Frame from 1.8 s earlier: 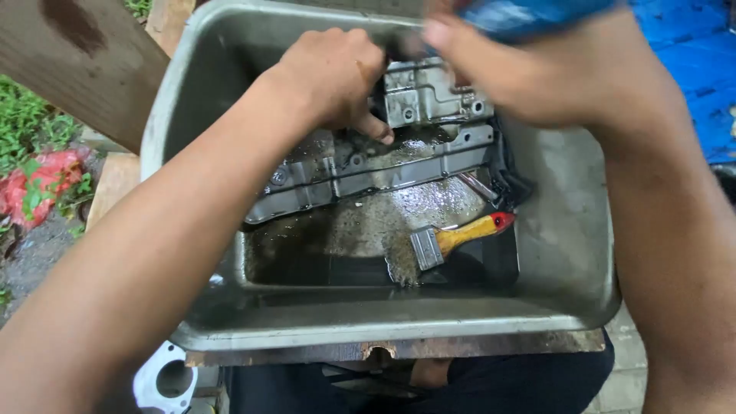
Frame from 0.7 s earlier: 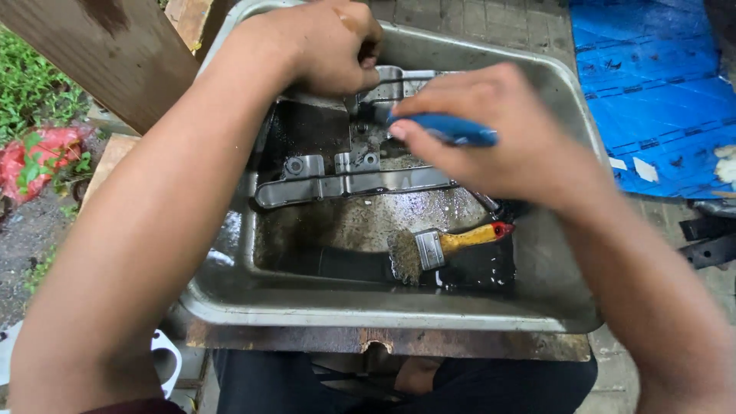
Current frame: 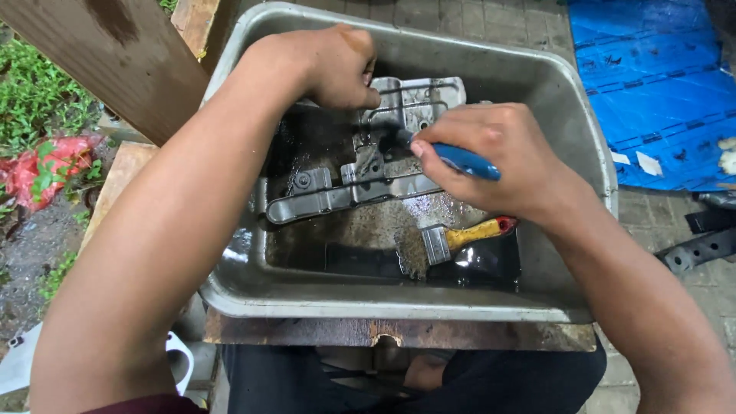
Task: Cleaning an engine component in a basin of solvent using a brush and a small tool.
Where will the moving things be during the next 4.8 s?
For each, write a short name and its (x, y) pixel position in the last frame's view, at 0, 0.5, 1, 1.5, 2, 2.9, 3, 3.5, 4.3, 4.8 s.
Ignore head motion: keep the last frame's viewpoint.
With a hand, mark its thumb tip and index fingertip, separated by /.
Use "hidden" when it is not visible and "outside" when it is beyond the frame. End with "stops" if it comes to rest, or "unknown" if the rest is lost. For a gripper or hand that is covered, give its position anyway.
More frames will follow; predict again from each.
blue-handled brush: (443, 153) (411, 189) (424, 195) (419, 174) (409, 198) (409, 188) (419, 160) (411, 186) (428, 184) (418, 175)
left hand: (377, 102)/(357, 80) (376, 109)/(368, 76) (376, 111)/(368, 79) (378, 109)/(373, 70) (375, 111)/(368, 78) (372, 111)/(366, 80) (372, 110)/(364, 79) (373, 109)/(365, 77) (371, 111)/(354, 90) (370, 109)/(355, 85)
right hand: (413, 151)/(418, 150) (391, 183)/(395, 195) (394, 193)/(392, 197) (401, 170)/(406, 175) (382, 207)/(381, 209) (386, 194)/(381, 197) (399, 162)/(398, 160) (387, 192)/(387, 197) (398, 193)/(390, 182) (396, 183)/(393, 171)

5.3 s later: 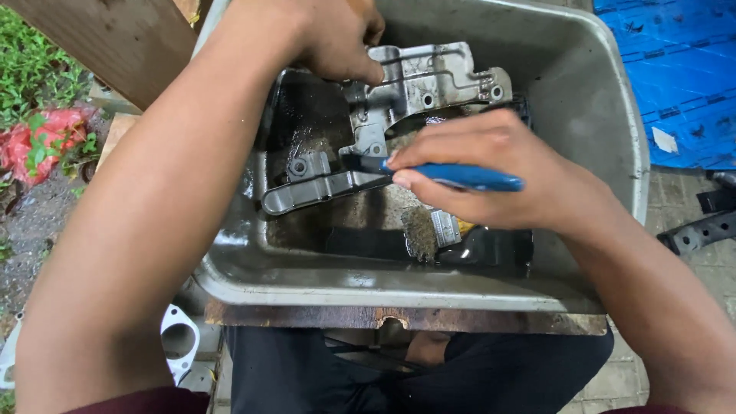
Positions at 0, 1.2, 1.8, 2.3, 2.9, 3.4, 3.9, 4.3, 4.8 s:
blue-handled brush: (430, 171) (426, 168) (446, 149) (452, 143) (462, 132) (468, 134) (488, 118) (465, 116) (450, 136)
left hand: (379, 80)/(362, 51) (374, 81)/(361, 57) (374, 83)/(356, 62) (377, 86)/(353, 63) (379, 81)/(367, 55) (374, 82)/(359, 62) stops
right hand: (401, 185)/(390, 173) (399, 178)/(402, 180) (418, 152)/(422, 162) (423, 154)/(424, 146) (433, 136)/(436, 132) (436, 139)/(442, 142) (445, 111)/(451, 109) (435, 113)/(440, 111) (421, 127)/(432, 137)

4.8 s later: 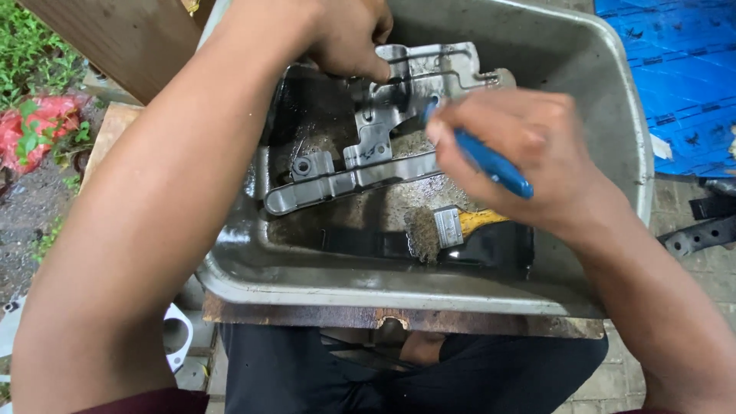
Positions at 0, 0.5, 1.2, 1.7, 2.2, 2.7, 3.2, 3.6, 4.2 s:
blue-handled brush: (462, 138) (467, 123) (476, 131) (466, 130) (470, 126) (458, 140) (458, 152) (511, 174) (499, 95)
left hand: (385, 76)/(362, 57) (385, 78)/(365, 59) (384, 77)/(358, 66) (383, 81)/(358, 64) (383, 77)/(355, 66) (387, 78)/(361, 64) (377, 78)/(350, 72) (378, 78)/(349, 67) (374, 70)/(352, 64)
right hand: (433, 128)/(442, 139) (444, 114)/(445, 113) (448, 122)/(452, 130) (443, 121)/(445, 125) (447, 117)/(449, 120) (432, 140)/(434, 147) (428, 158)/(430, 161) (498, 208)/(540, 198) (462, 93)/(462, 82)

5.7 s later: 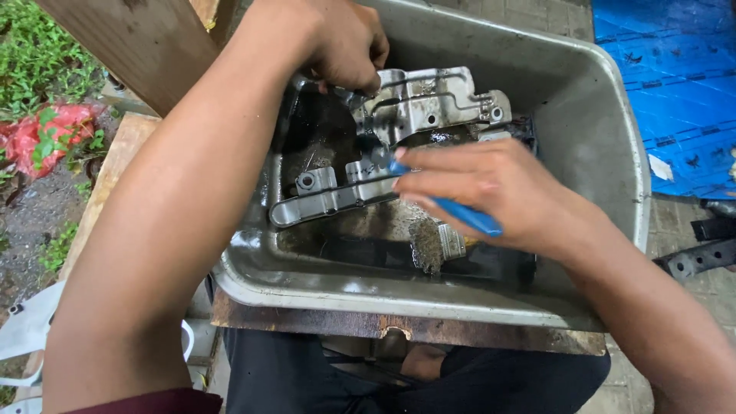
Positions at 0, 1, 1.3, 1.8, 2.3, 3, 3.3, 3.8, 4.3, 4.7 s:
blue-handled brush: (428, 193) (431, 170) (425, 169) (426, 176) (426, 188) (425, 163) (423, 176) (435, 176) (438, 160) (436, 165)
right hand: (412, 200)/(395, 189) (417, 176)/(404, 163) (416, 181)/(405, 163) (412, 188)/(400, 181) (414, 195)/(397, 181) (424, 173)/(400, 167) (414, 188)/(398, 179) (415, 181)/(403, 174) (422, 164)/(412, 153) (415, 180)/(407, 161)

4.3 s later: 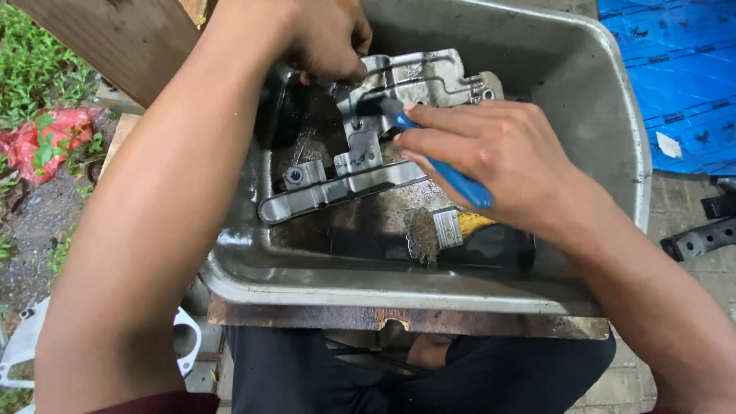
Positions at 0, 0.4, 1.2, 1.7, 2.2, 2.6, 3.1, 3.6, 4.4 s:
blue-handled brush: (425, 149) (422, 156) (447, 139) (452, 135) (451, 142) (447, 130) (453, 131) (445, 139) (444, 135)
right hand: (409, 155)/(398, 144) (401, 172)/(393, 152) (424, 147)/(421, 132) (421, 127)/(424, 122) (415, 132)/(422, 151) (417, 123)/(424, 140) (422, 117)/(424, 121) (413, 125)/(419, 136) (417, 125)/(430, 148)

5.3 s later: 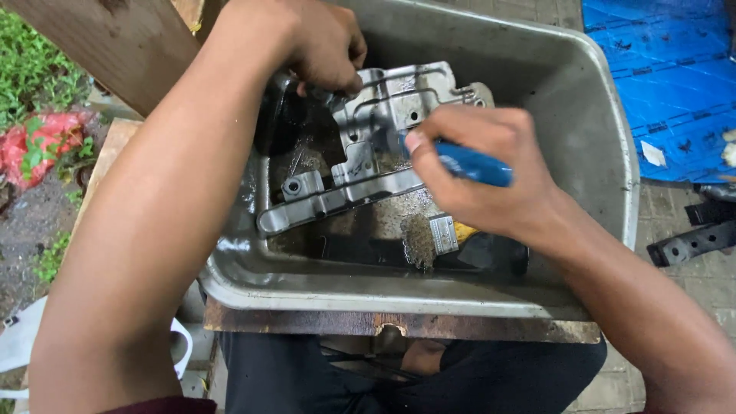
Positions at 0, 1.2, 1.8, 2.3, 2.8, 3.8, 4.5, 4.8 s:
blue-handled brush: (443, 155) (437, 152) (444, 144) (445, 145) (450, 145) (439, 121) (457, 85) (450, 83)
left hand: (348, 85)/(339, 94) (347, 87)/(336, 97) (352, 84)/(337, 91) (347, 85)/(333, 94) (347, 86)/(331, 92) (347, 98)/(333, 93) stops
right hand: (412, 140)/(419, 157) (404, 146)/(423, 168) (413, 132)/(425, 154) (415, 130)/(429, 154) (416, 133)/(425, 150) (410, 117)/(406, 117) (432, 68)/(429, 76) (428, 67)/(428, 81)

